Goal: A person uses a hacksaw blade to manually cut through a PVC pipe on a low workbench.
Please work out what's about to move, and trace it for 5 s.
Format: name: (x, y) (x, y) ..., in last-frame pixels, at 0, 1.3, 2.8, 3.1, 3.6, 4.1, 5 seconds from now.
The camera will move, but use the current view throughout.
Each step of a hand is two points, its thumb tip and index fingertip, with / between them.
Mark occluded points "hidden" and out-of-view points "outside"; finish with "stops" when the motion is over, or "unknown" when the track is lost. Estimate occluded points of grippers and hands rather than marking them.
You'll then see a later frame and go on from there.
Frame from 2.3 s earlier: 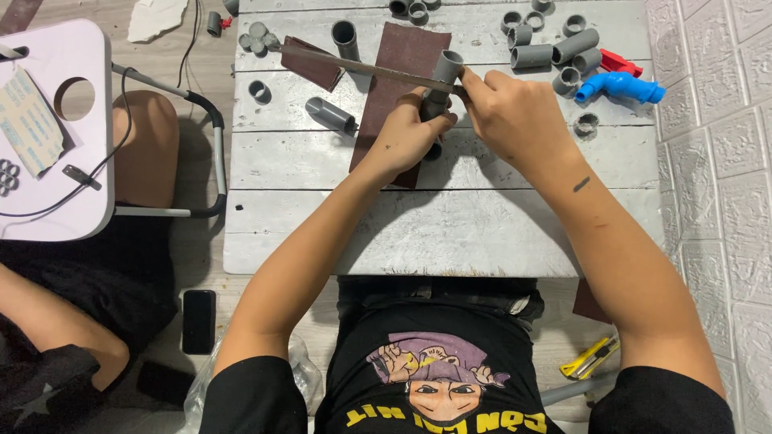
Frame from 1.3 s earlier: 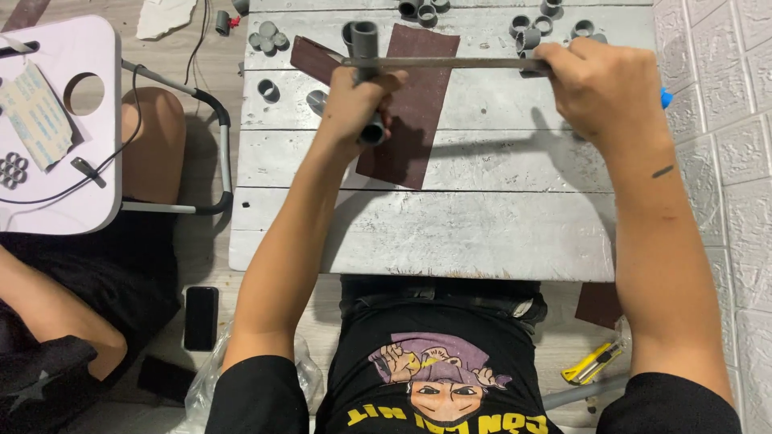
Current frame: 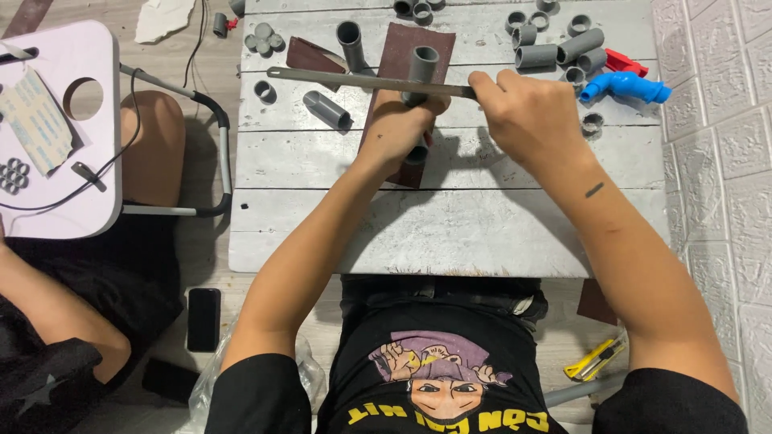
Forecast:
hacksaw blade: (381, 83) (376, 87) (380, 87) (432, 71) (392, 88) (396, 86) (449, 65)
gray PVC pipe with elbow: (419, 99) (421, 101) (423, 99) (394, 89) (416, 100) (418, 99) (390, 85)
left hand: (443, 105)/(435, 117) (448, 101)/(434, 120) (452, 99)/(438, 126) (428, 80)/(420, 97) (446, 97)/(434, 119) (451, 97)/(433, 128) (426, 77)/(415, 92)
right hand: (514, 91)/(489, 85) (504, 103)/(474, 84) (502, 88)/(482, 85) (540, 62)/(523, 61) (511, 79)/(495, 82) (523, 82)/(503, 86) (550, 56)/(538, 56)

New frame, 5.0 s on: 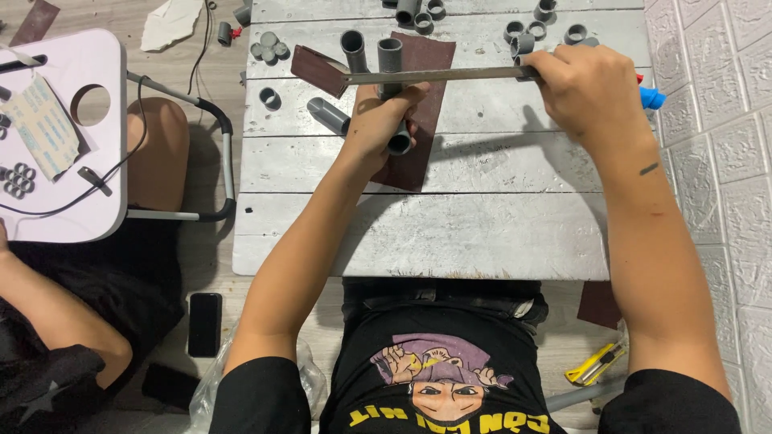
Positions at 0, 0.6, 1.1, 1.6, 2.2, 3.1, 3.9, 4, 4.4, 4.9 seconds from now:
hacksaw blade: (449, 74) (418, 87) (389, 99) (385, 97) (446, 72) (391, 96) (389, 94) (385, 94) (395, 89) (454, 84)
gray PVC pipe with elbow: (392, 93) (406, 102) (422, 111) (424, 111) (383, 91) (427, 109) (425, 107) (430, 110) (428, 107) (480, 138)
left hand: (426, 85)/(416, 99) (438, 97)/(429, 110) (450, 108)/(443, 121) (451, 111)/(438, 119) (414, 90)/(404, 99) (454, 114)/(450, 119) (448, 114)/(447, 121) (453, 116)/(440, 120) (461, 118)/(447, 118) (441, 93)/(427, 120)
right hand: (546, 65)/(534, 65) (520, 78)/(515, 85) (508, 96)/(492, 101) (505, 97)/(486, 99) (556, 60)/(535, 59) (497, 82)/(485, 87) (490, 78)/(495, 94) (518, 102)/(500, 108) (495, 92)/(492, 102) (499, 119)/(514, 120)

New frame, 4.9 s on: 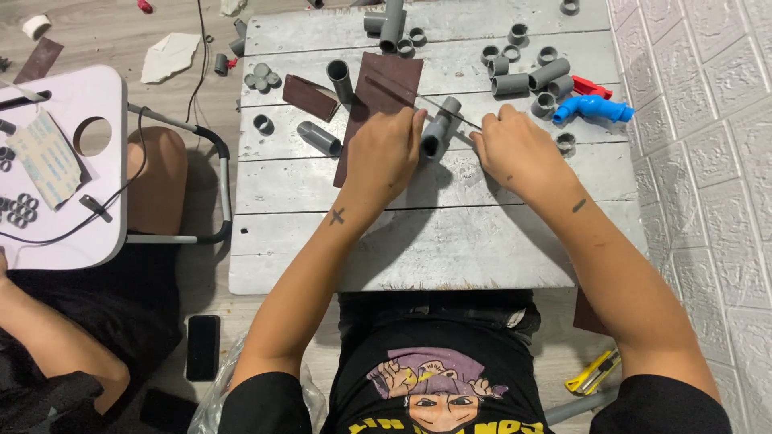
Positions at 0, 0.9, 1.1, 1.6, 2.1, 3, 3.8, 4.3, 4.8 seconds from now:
hacksaw blade: (434, 105) (458, 118) (458, 118) (470, 81) (451, 20) (364, 82) (361, 92) stops
gray PVC pipe with elbow: (439, 128) (439, 128) (439, 128) (454, 124) (371, 47) (311, 63) (312, 72) (309, 75) (315, 68)
left hand: (421, 113)/(411, 139) (369, 12)/(474, 1) (461, 110)/(467, 82) (455, 161)/(473, 144) (382, 33)/(375, 12) (303, 28)/(306, 35) (303, 34)/(307, 59) (292, 34)/(301, 54) (306, 29)/(291, 34)
right hand: (479, 135)/(494, 135) (480, 78)/(476, 51) (498, 102)/(498, 82) (515, 111)/(515, 117) (460, 102)/(461, 116) (402, 150)/(418, 161) (398, 159)/(410, 172) stops

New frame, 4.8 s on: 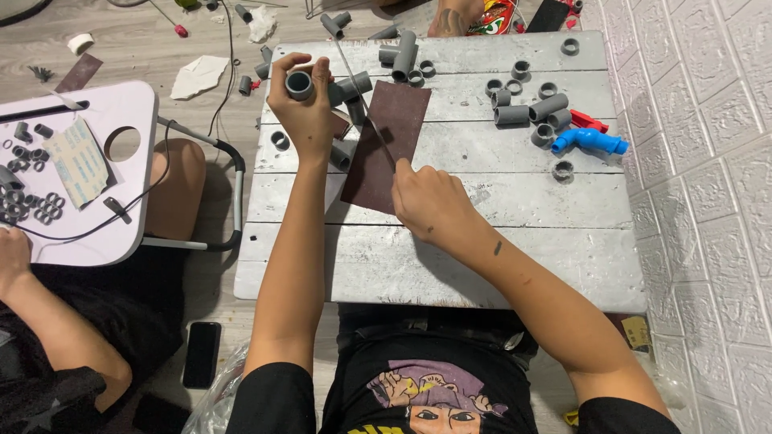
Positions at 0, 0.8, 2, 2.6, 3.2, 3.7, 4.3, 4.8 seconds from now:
hacksaw blade: (369, 115) (362, 89) (349, 89) (320, 96) (358, 73) (417, 82) (391, 98) (382, 114)
gray PVC pipe with elbow: (330, 92) (336, 94) (324, 98) (283, 87) (296, 63) (387, 83) (417, 124) (407, 131)
left hand: (324, 58)/(311, 62) (322, 80)/(322, 79) (305, 80)/(310, 82) (265, 76)/(263, 78) (285, 61)/(291, 48) (394, 108)/(385, 51) (441, 157)/(426, 104) (423, 127)/(425, 121)
right hand: (401, 182)/(411, 194) (383, 150)/(391, 159) (382, 153)/(384, 162) (376, 173)/(375, 174) (454, 139)/(453, 136) (514, 107)/(500, 93) (480, 111)/(475, 108) (466, 128)/(452, 116)

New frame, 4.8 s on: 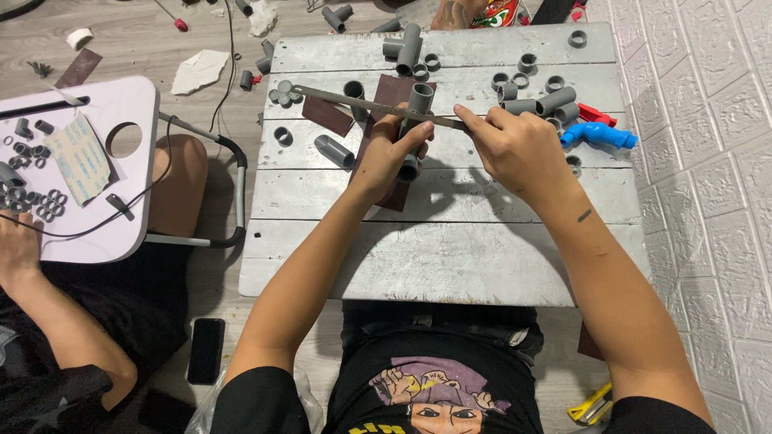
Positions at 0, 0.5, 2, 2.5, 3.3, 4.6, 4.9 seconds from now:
hacksaw blade: (392, 111) (385, 111) (388, 127) (388, 124) (379, 106) (402, 105) (417, 102)
gray PVC pipe with elbow: (414, 128) (411, 128) (412, 130) (410, 130) (407, 125) (405, 121) (392, 115)
left hand: (430, 124)/(432, 117) (433, 122)/(431, 120) (435, 136)/(439, 108) (432, 135)/(434, 110) (435, 122)/(429, 114) (428, 135)/(424, 123) (411, 129)/(410, 118)
right hand: (474, 124)/(460, 113) (473, 131)/(457, 114) (453, 145)/(452, 134) (450, 146)/(453, 134) (452, 135)/(449, 127) (483, 114)/(481, 114) (511, 102)/(500, 110)

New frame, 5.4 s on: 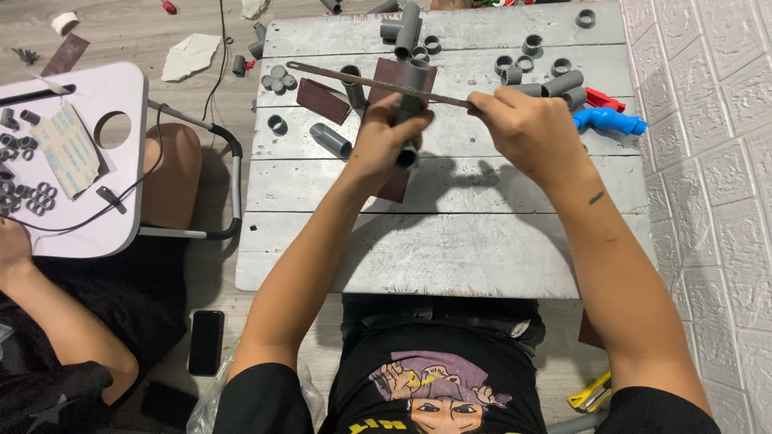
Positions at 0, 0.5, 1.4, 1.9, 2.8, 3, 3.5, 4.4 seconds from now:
hacksaw blade: (390, 87) (408, 87) (393, 87) (411, 87) (409, 90) (401, 88) (403, 91) (396, 95)
gray PVC pipe with elbow: (409, 108) (396, 104) (409, 109) (389, 102) (397, 105) stops
left hand: (432, 124)/(430, 115) (418, 116)/(416, 104) (431, 121)/(430, 113) (414, 112)/(412, 102) (415, 115)/(417, 108) (415, 112)/(418, 104) (412, 105)/(418, 103) (405, 101)/(408, 119)
right hand: (478, 104)/(473, 103) (490, 97)/(487, 95) (479, 106)/(473, 103) (493, 99)/(490, 98) (490, 104)/(484, 100) (488, 104)/(481, 101) (487, 107)/(480, 102) (473, 117)/(471, 104)

